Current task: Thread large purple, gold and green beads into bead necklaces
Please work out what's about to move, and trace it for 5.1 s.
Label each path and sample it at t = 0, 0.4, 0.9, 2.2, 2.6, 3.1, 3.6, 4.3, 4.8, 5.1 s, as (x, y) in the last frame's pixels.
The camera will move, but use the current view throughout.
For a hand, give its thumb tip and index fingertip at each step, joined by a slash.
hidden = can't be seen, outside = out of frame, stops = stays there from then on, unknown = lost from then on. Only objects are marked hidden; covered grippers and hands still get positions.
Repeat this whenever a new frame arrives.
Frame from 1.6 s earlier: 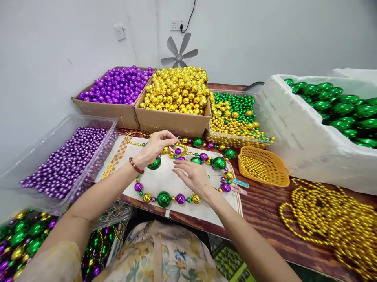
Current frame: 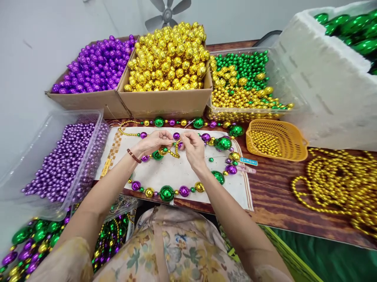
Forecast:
left hand: (176, 144)/(172, 141) (175, 140)/(169, 139) (173, 144)/(168, 141) (165, 133)/(158, 133) (172, 141)/(166, 140) (170, 142)/(166, 141) (167, 141)/(162, 139) (165, 136)/(162, 139) (159, 133)/(154, 134) (166, 137)/(161, 138)
right hand: (181, 135)/(181, 140) (173, 135)/(170, 141) (174, 151)/(173, 155) (179, 146)/(178, 148) (178, 146)/(179, 148) (167, 126)/(165, 127) (169, 143)/(168, 147) (164, 136)/(163, 138) (188, 143)/(189, 144) (177, 146)/(179, 147)

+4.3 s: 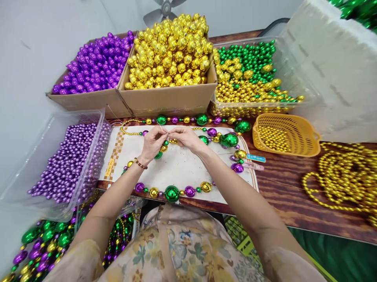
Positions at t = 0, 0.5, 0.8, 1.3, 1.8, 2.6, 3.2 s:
pink thread snips: (254, 166) (254, 166) (254, 166) (254, 166) (254, 166) (256, 170) (191, 147)
left hand: (169, 134)/(165, 137) (163, 132)/(158, 133) (170, 136)/(165, 136) (175, 150)/(170, 149) (183, 149)/(177, 147) (168, 134)/(161, 135) (169, 134)/(163, 136)
right hand: (167, 135)/(167, 137) (193, 141)/(195, 141) (181, 144)/(184, 146) (172, 133)/(173, 135) (205, 146)/(202, 146) (258, 173)/(259, 176) (194, 151)/(194, 152)

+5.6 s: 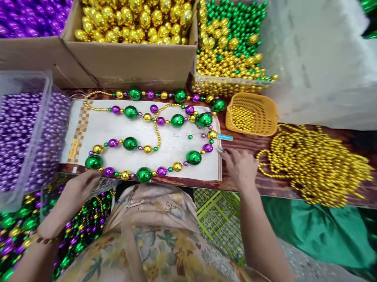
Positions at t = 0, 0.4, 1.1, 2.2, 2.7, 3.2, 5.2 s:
purple, gold and green bead necklace: (156, 146) (156, 146) (156, 141) (156, 136) (157, 137) (156, 140) (158, 143)
blue lighter: (225, 137) (219, 137) (169, 148) (160, 143) (161, 144) (159, 148) (220, 135)
left hand: (104, 173)/(104, 172) (145, 155)/(149, 143) (148, 145)/(147, 138) (147, 142)/(147, 133) (147, 143)/(147, 133) (144, 142)/(148, 133) (130, 128)/(128, 117)
right hand: (225, 152)/(228, 149) (219, 141)/(216, 134) (167, 151)/(164, 149) (160, 131)/(154, 145) (161, 133)/(155, 146) (160, 136)/(154, 150) (222, 135)/(221, 136)

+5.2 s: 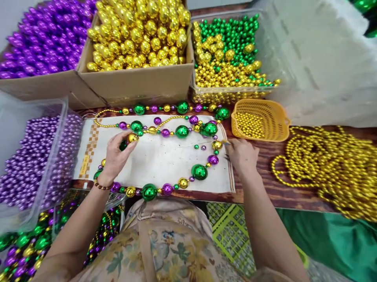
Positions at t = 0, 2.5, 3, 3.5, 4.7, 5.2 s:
purple, gold and green bead necklace: (162, 157) (97, 151) outside outside hidden hidden
left hand: (135, 143)/(133, 133) (15, 275)/(20, 260) outside outside unknown

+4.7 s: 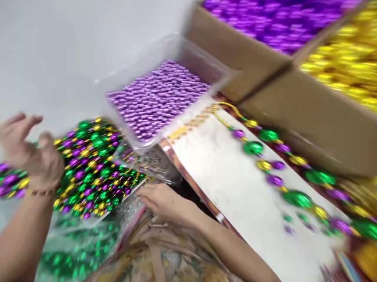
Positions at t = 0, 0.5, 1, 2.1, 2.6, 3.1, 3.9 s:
thin beading thread: hidden hidden (251, 88) outside outside outside outside
right hand: (140, 199)/(136, 201) (216, 207)/(205, 205) (222, 207)/(211, 206) outside outside outside outside

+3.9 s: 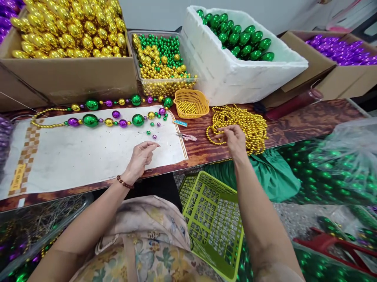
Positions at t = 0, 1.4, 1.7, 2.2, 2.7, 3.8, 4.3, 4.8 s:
long strand of small gold beads: (239, 128) (216, 125) (226, 124) (234, 124) (228, 129) (219, 129) (218, 132) (237, 129)
thin beading thread: (158, 146) (157, 151) (158, 153) (163, 149) (158, 152) (160, 148) (144, 143) (148, 149)
left hand: (159, 145)/(157, 147) (154, 147)/(155, 150) (158, 153)/(159, 156) (162, 151)/(163, 152) (158, 152)/(159, 156) (158, 149)/(156, 155) (145, 137)/(143, 142) (151, 148)/(144, 157)
right hand: (223, 128)/(224, 130) (158, 152)/(156, 153) (161, 155)/(159, 157) (167, 150)/(162, 145) (161, 157)/(154, 149) (171, 136)/(174, 143) (143, 154)/(142, 147) (149, 152)/(149, 150)

